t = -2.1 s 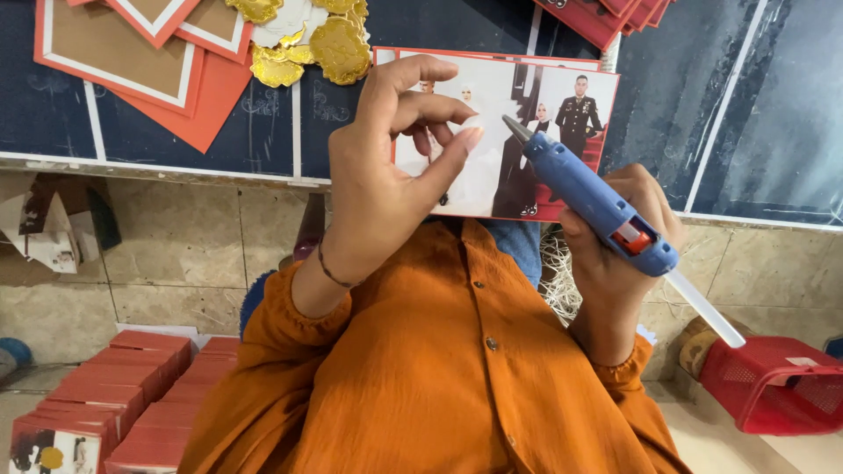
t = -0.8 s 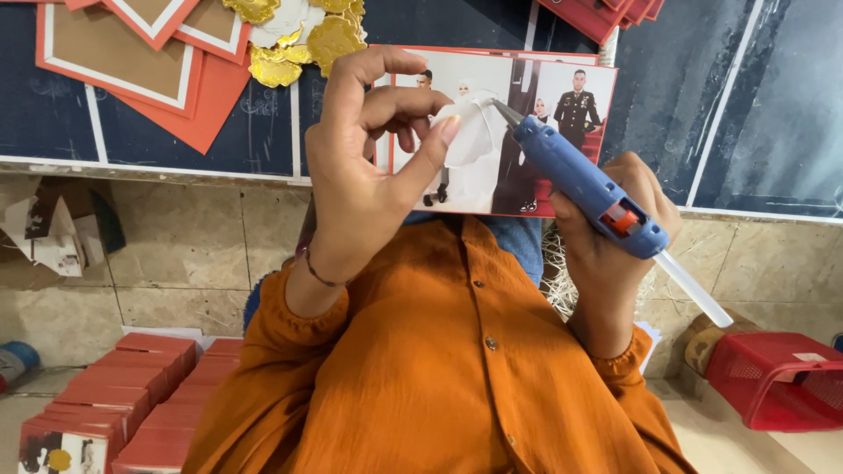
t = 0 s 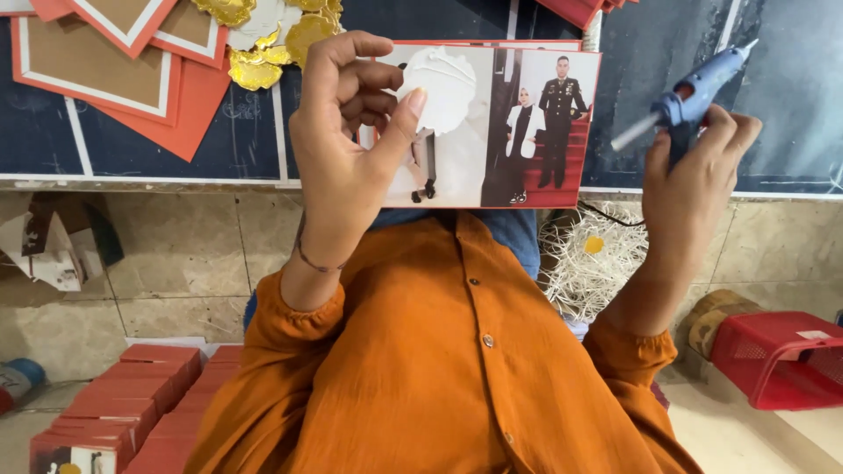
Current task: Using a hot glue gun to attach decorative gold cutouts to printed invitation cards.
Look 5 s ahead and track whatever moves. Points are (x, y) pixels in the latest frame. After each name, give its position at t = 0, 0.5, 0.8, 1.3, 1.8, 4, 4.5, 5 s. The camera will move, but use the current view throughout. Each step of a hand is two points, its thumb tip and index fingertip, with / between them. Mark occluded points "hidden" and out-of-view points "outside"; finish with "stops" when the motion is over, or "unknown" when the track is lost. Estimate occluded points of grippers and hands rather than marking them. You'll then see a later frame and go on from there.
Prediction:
blue hot glue gun: (698, 90) (667, 94) stops
gold seal cutout with white back: (437, 90) (462, 108) (479, 107) (501, 127) (491, 136) hidden hidden (511, 138)
red-bordered photo invitation card: (483, 126) (483, 126) (483, 126) (483, 126) (483, 126) (483, 126) (483, 126) (514, 132)
left hand: (417, 94)/(385, 56) (442, 103)/(415, 62) (464, 117)/(432, 70) (473, 122)/(460, 127) (469, 133)/(448, 144) (599, 132)/(591, 16) (592, 123)/(593, 15) (377, 57)/(385, 13)
right hand: (665, 138)/(697, 121) (533, 142)/(562, 114) (504, 126)/(513, 127) (522, 135)/(524, 137) (510, 142)/(521, 145) (640, 121)/(648, 123) (549, 156)/(586, 137) (621, 145)/(626, 142)

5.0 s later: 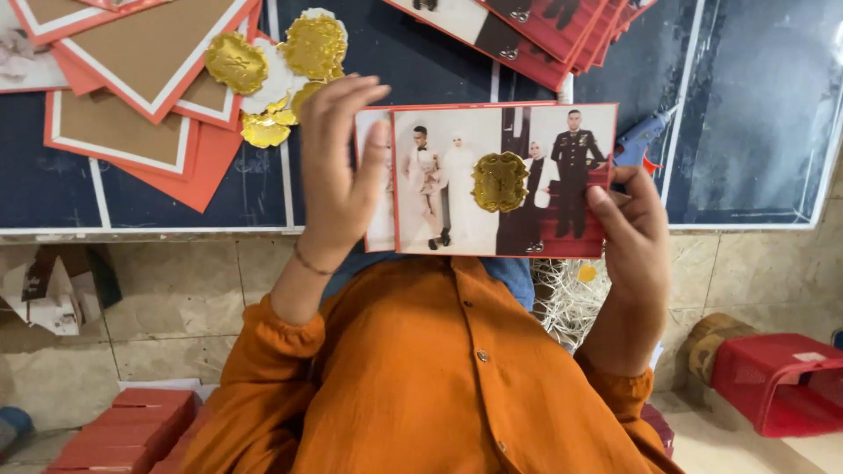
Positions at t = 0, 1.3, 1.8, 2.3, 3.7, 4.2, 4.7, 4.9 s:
blue hot glue gun: (640, 138) (640, 138) (640, 138) (640, 138) (640, 138) (640, 138) (632, 148) (672, 149)
gold seal cutout with white back: (501, 182) outside outside outside hidden hidden hidden hidden
red-bordered photo invitation card: (502, 180) outside outside outside hidden hidden hidden hidden
gold seal cutout with white back: hidden hidden hidden hidden (486, 186) (498, 187) (472, 164) (476, 168)
right hand: (599, 189)/(603, 186) (563, 132)/(586, 104) (541, 122)/(557, 95) (672, 141)/(682, 128) (505, 193)/(516, 187) (524, 181)/(522, 192) (615, 186)/(658, 154) (642, 189)/(666, 164)

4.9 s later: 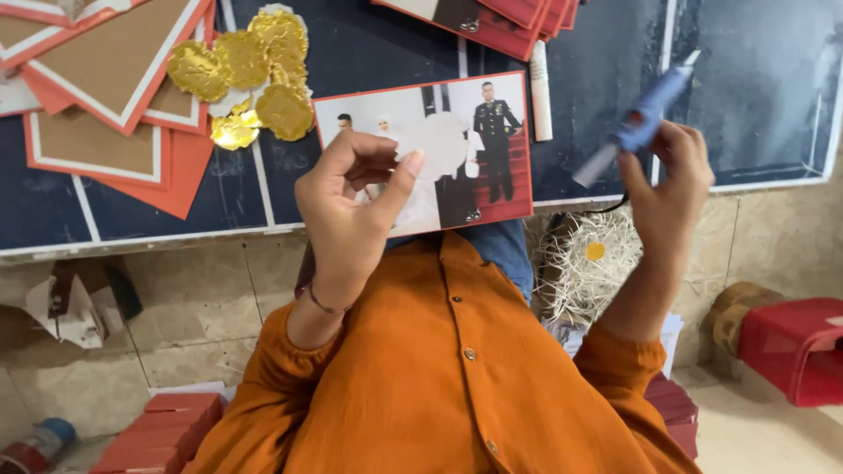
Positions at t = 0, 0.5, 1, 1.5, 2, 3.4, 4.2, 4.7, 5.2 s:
blue hot glue gun: (653, 108) (565, 222) (550, 220) (539, 230) (552, 207) (619, 110) stops
gold seal cutout with white back: (432, 146) (448, 164) (444, 168) (411, 148) (430, 161) (448, 146) (447, 150) (438, 156) (437, 159)
left hand: (414, 155)/(398, 156) (431, 175)/(415, 177) (426, 181)/(409, 179) (395, 164)/(375, 166) (411, 176)/(392, 174) (429, 160)/(422, 160) (418, 157)/(410, 167) (414, 163)/(398, 180) (415, 164)/(396, 182)
right hand: (627, 154)/(650, 125) (545, 243)/(544, 225) (523, 235)/(537, 230) (514, 245)/(534, 234) (524, 228)/(557, 229) (435, 177)/(460, 164) (466, 155)/(472, 160) (458, 162)/(473, 168) (456, 163)/(475, 172)

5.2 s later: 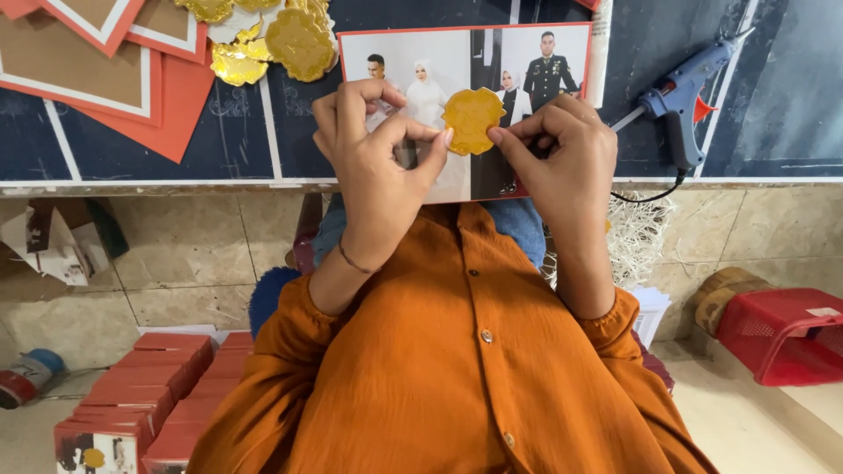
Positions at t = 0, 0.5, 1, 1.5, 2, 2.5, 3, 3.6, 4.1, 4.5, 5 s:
blue hot glue gun: (684, 83) (684, 83) (684, 83) (684, 83) (684, 83) (684, 83) (684, 83) (684, 83) (684, 83) (684, 83) (793, 124)
gold seal cutout with white back: (473, 121) (470, 122) (471, 122) (468, 120) (469, 118) (470, 116) (501, 131) (535, 100) hidden hidden hidden
red-bordered photo invitation card: (465, 115) (465, 115) (465, 115) (465, 115) (465, 115) (469, 112) (495, 126) (532, 97) hidden hidden hidden
gold seal cutout with white back: hidden hidden hidden hidden hidden hidden hidden (221, 5) (332, 54) (446, 80) (492, 113)
left hand: (448, 125)/(426, 144) (446, 127)/(425, 147) (445, 127)/(424, 147) (447, 131)/(419, 151) (604, 108)/outside (505, 20)/outside unknown
right hand: (492, 127)/(512, 140) (491, 129)/(510, 144) (492, 129)/(513, 145) (488, 134)/(526, 122) (587, 106)/(593, 107) (548, 133)/(580, 126) (589, 123)/(593, 128) (646, 94)/(630, 90) unknown

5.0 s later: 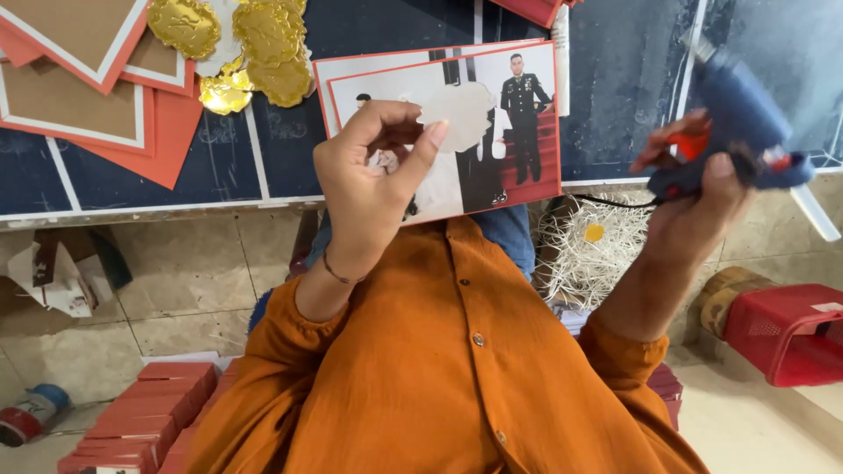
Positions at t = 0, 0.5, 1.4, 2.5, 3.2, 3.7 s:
blue hot glue gun: (744, 112) (566, 187) (552, 200) (672, 103) (556, 175) (542, 183)
gold seal cutout with white back: (457, 117) (460, 127) (428, 104) (426, 102) (434, 110) (428, 103)
left hand: (440, 127)/(424, 123) (445, 139)/(427, 144) (414, 123)/(394, 125) (412, 124)/(396, 129) (422, 127)/(405, 131) (414, 125)/(397, 127)
right hand: (706, 159)/(685, 127) (538, 198)/(557, 202) (524, 206)/(564, 227) (647, 140)/(657, 139) (522, 191)/(564, 205) (512, 186)/(561, 214)

